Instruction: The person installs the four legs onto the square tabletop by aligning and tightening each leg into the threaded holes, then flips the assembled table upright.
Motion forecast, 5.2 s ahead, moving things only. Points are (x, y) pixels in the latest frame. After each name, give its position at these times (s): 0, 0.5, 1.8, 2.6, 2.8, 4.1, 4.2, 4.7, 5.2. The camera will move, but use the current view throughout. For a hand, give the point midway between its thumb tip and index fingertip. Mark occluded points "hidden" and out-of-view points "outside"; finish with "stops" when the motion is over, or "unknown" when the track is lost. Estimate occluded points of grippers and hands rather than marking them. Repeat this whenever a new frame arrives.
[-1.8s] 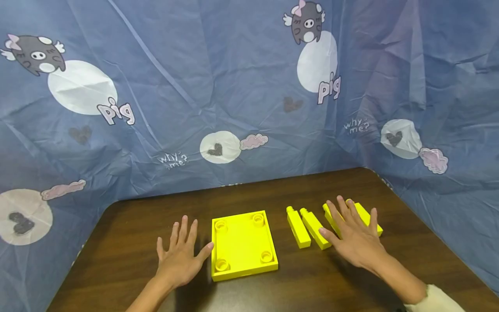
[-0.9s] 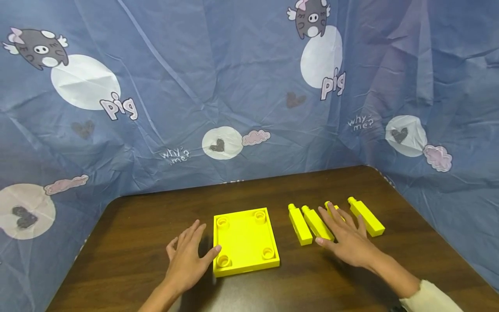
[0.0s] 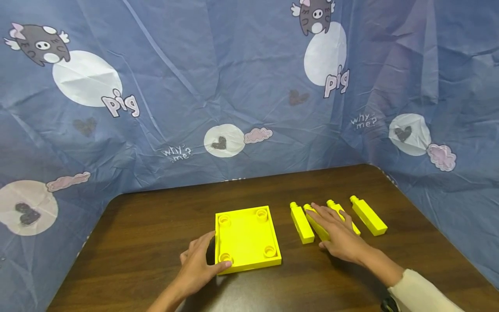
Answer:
yellow square table leg: (302, 224) (302, 224) (301, 224) (294, 219) (293, 215) (265, 199) (262, 198) (248, 198) (238, 198)
right hand: (307, 223) (306, 222) (299, 230) (288, 215) (287, 212) (265, 188) (262, 187) (249, 187) (239, 187)

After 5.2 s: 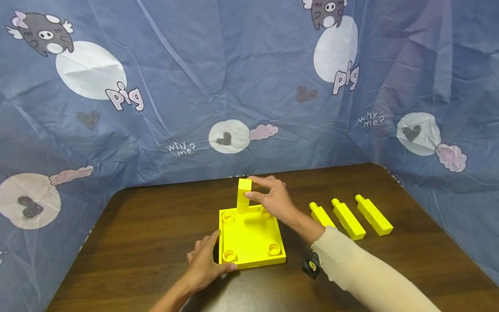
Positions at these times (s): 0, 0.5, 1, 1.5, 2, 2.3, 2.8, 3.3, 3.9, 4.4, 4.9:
yellow square table leg: (243, 196) (235, 196) (230, 198) (227, 201) stops
right hand: (245, 185) (237, 184) (232, 186) (227, 189) (224, 190) (223, 189) (221, 189) (223, 191) (220, 195) (220, 190) (220, 189)

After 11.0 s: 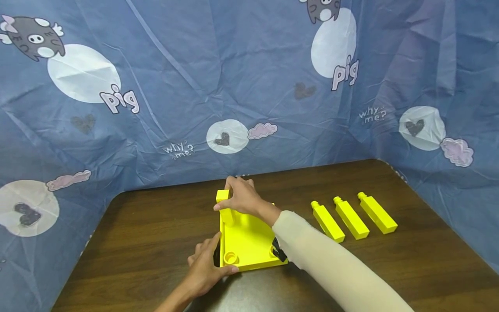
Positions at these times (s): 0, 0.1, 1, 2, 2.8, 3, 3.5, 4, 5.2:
right hand: (221, 199) (220, 199) (218, 195) (225, 190) (247, 199) (252, 198) (275, 201) (299, 206) (332, 220)

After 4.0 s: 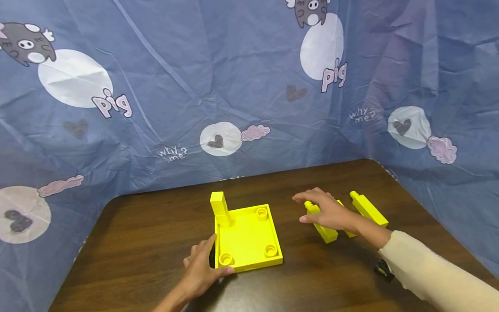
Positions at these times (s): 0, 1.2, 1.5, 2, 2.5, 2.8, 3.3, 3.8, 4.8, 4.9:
yellow square table leg: (321, 223) (321, 223) (321, 223) (321, 223) (321, 223) (320, 223) (320, 222) (316, 219) (297, 204) (296, 203)
right hand: (292, 206) (324, 219) (323, 224) (324, 226) (324, 226) (323, 227) (316, 229) (311, 222) (291, 201) (290, 200)

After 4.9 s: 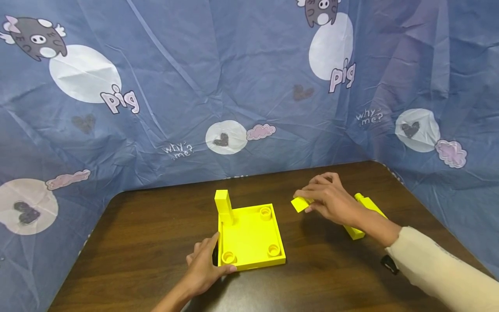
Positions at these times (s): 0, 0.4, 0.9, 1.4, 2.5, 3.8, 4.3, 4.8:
yellow square table leg: (302, 203) (296, 199) (285, 193) (272, 192) (266, 200) stops
right hand: (295, 201) (290, 192) (281, 183) (270, 181) (263, 188) (259, 190) (256, 183) (259, 188)

